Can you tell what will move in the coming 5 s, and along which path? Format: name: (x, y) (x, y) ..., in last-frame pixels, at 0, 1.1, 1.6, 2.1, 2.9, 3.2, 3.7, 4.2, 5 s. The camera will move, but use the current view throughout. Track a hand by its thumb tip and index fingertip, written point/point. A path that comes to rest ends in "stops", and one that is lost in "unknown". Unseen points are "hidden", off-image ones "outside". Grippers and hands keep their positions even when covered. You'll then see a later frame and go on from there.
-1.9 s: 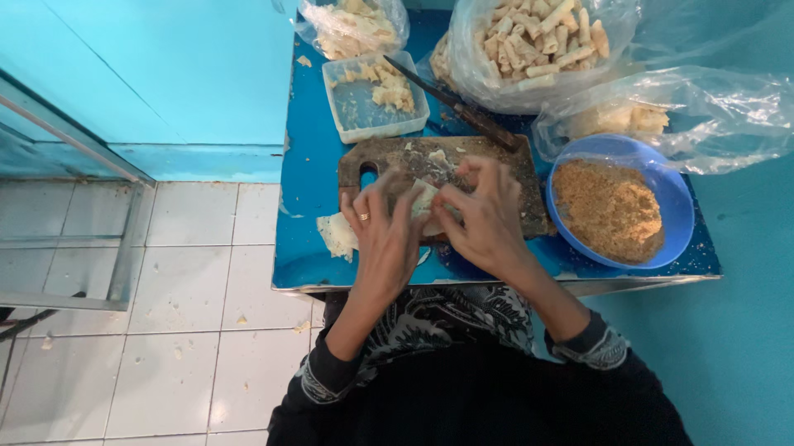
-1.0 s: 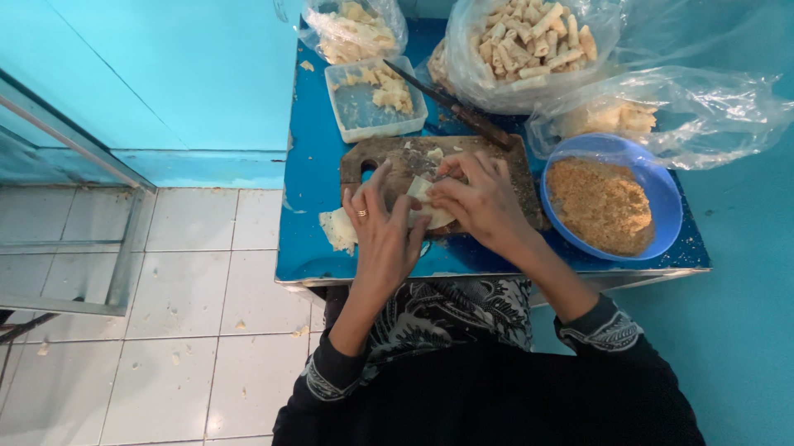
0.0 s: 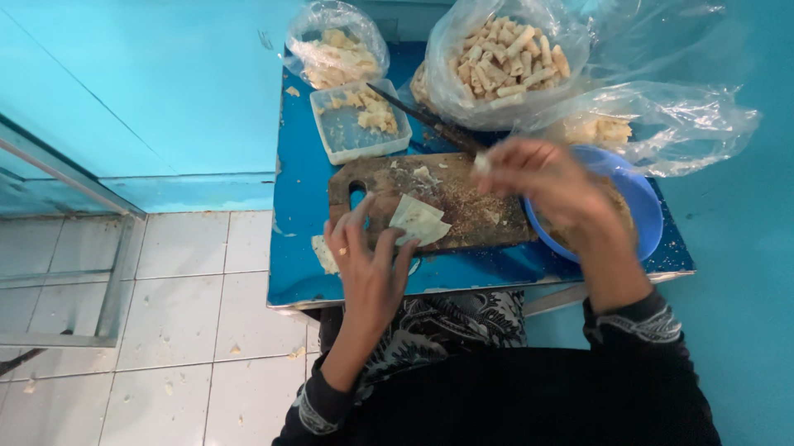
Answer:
left hand: (413, 243)/(399, 235) (389, 251)/(392, 241) (401, 244)/(392, 239) (413, 244)/(407, 241) (411, 243)/(409, 239) (407, 244)/(404, 238) (410, 235)/(405, 230) (407, 228)/(401, 220) (412, 232)/(406, 228)
right hand: (494, 174)/(488, 164) (555, 236)/(541, 208) (419, 238)/(423, 219) (463, 240)/(451, 226) (430, 244)/(426, 229) (431, 259)/(428, 235) (432, 247)/(430, 231) (423, 222)/(422, 209) (426, 220)/(429, 216)

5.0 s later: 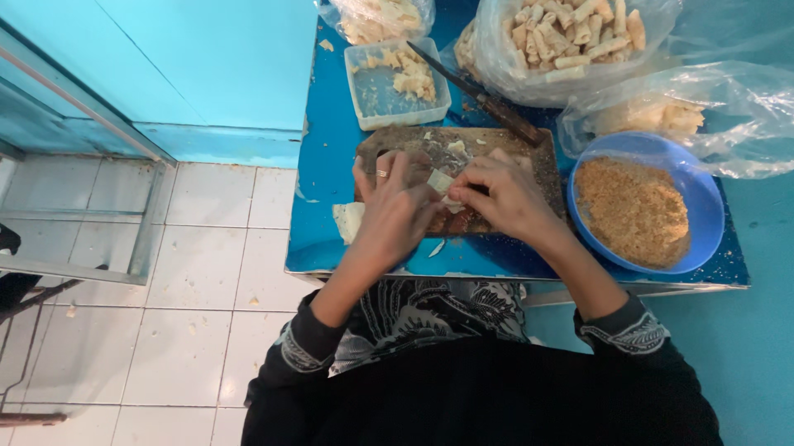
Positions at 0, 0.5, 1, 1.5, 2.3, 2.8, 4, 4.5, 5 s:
left hand: (439, 210)/(433, 205) (431, 217)/(426, 186) (413, 211)/(413, 203) (425, 208)/(419, 204) (421, 208)/(418, 202) (425, 208)/(428, 193) (448, 222)/(450, 199) (444, 215)/(449, 202) (435, 211)/(443, 199)
right hand: (454, 199)/(458, 194) (461, 210)/(454, 199) (461, 216)/(453, 206) (459, 217)/(452, 206) (459, 215)/(454, 209) (458, 215)/(450, 205) (469, 202)/(472, 195) (468, 204)/(461, 193) (460, 219)/(456, 198)

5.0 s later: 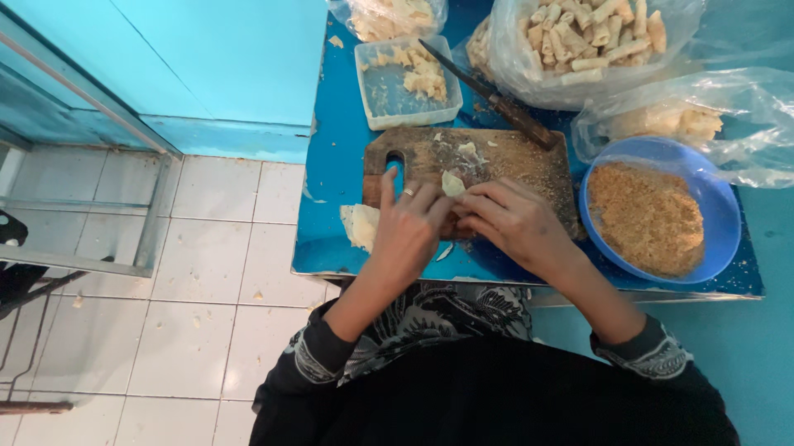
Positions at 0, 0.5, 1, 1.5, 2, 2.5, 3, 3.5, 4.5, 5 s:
pale spring roll wrapper: (453, 186) (449, 185) (450, 186) (449, 185) (449, 185) (446, 196) (442, 195) (448, 181) (448, 198) (433, 200)
left hand: (443, 213)/(451, 201) (445, 201)/(445, 198) (442, 204)/(440, 196) (445, 201)/(439, 194) (447, 198)/(441, 193) (444, 206)/(443, 197) (418, 199)/(421, 190) (395, 205)/(387, 197) (444, 221)/(443, 192) (423, 216)/(424, 194)
right hand: (468, 222)/(465, 200) (462, 201)/(462, 189) (457, 199)/(461, 189) (460, 200)/(465, 195) (460, 200)/(461, 190) (457, 202)/(459, 190) (450, 184)/(459, 180) (454, 186)/(460, 168) (455, 209)/(454, 176) (499, 194)/(466, 166)

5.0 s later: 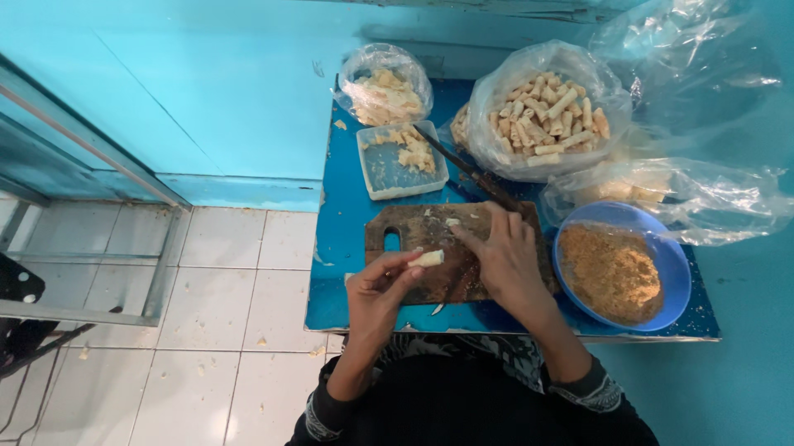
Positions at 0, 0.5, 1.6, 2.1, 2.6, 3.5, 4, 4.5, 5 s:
pale spring roll wrapper: (427, 259) (431, 262) (441, 270) (440, 268) (444, 269) hidden hidden hidden hidden
pale spring roll wrapper: (360, 291) (360, 291) (360, 291) (360, 291) (360, 291) (383, 282) (420, 274) (461, 290) (465, 282)
pale spring roll wrapper: hidden hidden hidden hidden hidden hidden hidden (404, 266) (428, 260)
left hand: (419, 273)/(419, 254) (425, 277)/(419, 259) (438, 285)/(428, 272) (436, 283)/(427, 267) (444, 282)/(436, 264) (374, 280)/(362, 276) (399, 266)/(399, 261) (388, 258)/(395, 255) (420, 262)/(419, 255)
right hand: (485, 249)/(455, 225) (472, 279)/(456, 276) (451, 274)/(445, 257) (457, 274)/(448, 258) (458, 271)/(450, 250) (414, 283)/(407, 244) (439, 263)/(430, 237) (463, 264)/(449, 252) (432, 266)/(429, 225)

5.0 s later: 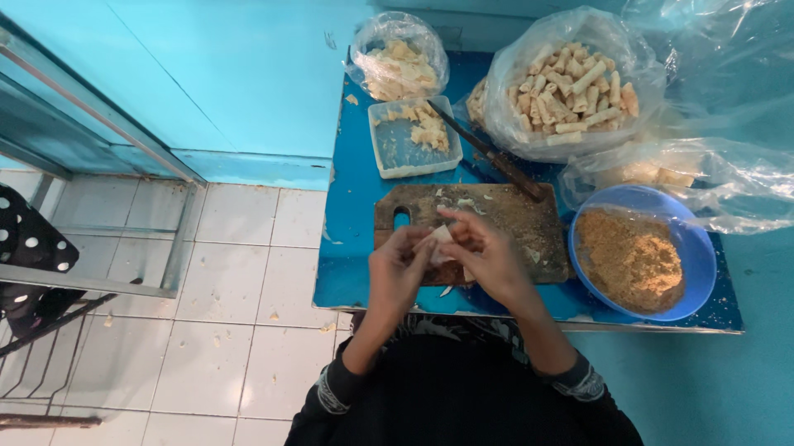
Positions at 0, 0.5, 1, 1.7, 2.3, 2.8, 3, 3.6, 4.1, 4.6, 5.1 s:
pale spring roll wrapper: (476, 265) (481, 257) (467, 249) (465, 250) (461, 251) (376, 236) (385, 233) (449, 236) (439, 233) (448, 233) (448, 233)
pale spring roll wrapper: (438, 242) (447, 233) (440, 229) (440, 229) (440, 229) (434, 233) (438, 227) (510, 238) hidden hidden hidden
left hand: (431, 244)/(429, 236) (435, 245)/(431, 229) (459, 269)/(449, 237) (448, 255)/(438, 232) (456, 262)/(452, 237) (366, 244)/(364, 242) (376, 233)/(377, 224) (439, 232)/(438, 209) (413, 250)/(417, 234) (430, 270)/(436, 245) (436, 268)/(443, 241)
right hand: (442, 247)/(441, 205) (492, 259)/(480, 245) (482, 247)/(474, 247) (480, 247)/(472, 243) (479, 252)/(476, 246) (439, 252)/(443, 241) (449, 237)/(452, 232) (525, 242)/(524, 233) (444, 257)/(443, 249) (497, 224)/(474, 201) (512, 218)/(495, 199)

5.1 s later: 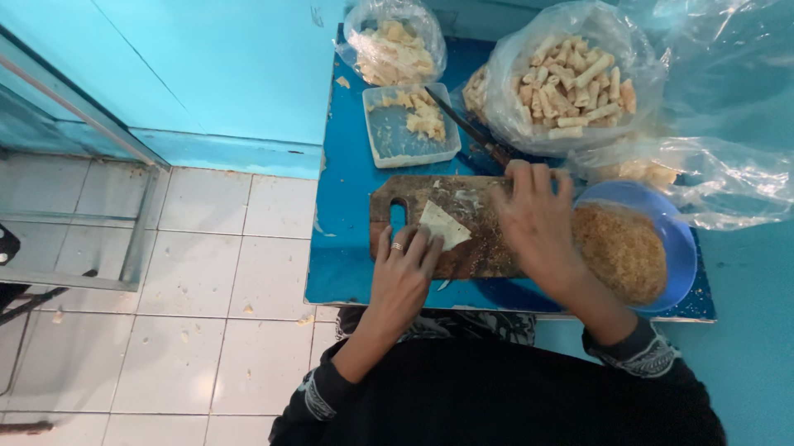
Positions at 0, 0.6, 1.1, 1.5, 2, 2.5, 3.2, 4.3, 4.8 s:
pale spring roll wrapper: (443, 225) (442, 223) (440, 227) (439, 229) (439, 229) (442, 226) (441, 226) (437, 222) (430, 216)
left hand: (429, 261)/(436, 233) (427, 263)/(435, 234) (408, 259)/(421, 233) (400, 251)/(397, 237) (415, 244)/(406, 235) (423, 238)/(418, 238) (434, 236)/(433, 224) (426, 240)/(426, 236) (429, 230)/(421, 230)
right hand: (506, 211)/(489, 192) (473, 203)/(436, 184) (613, 257)/(613, 215) (598, 276)/(583, 234) (527, 239)/(545, 218) (478, 241)/(461, 223) (463, 235)/(462, 220) (448, 258)/(447, 235) (437, 227)/(442, 222)

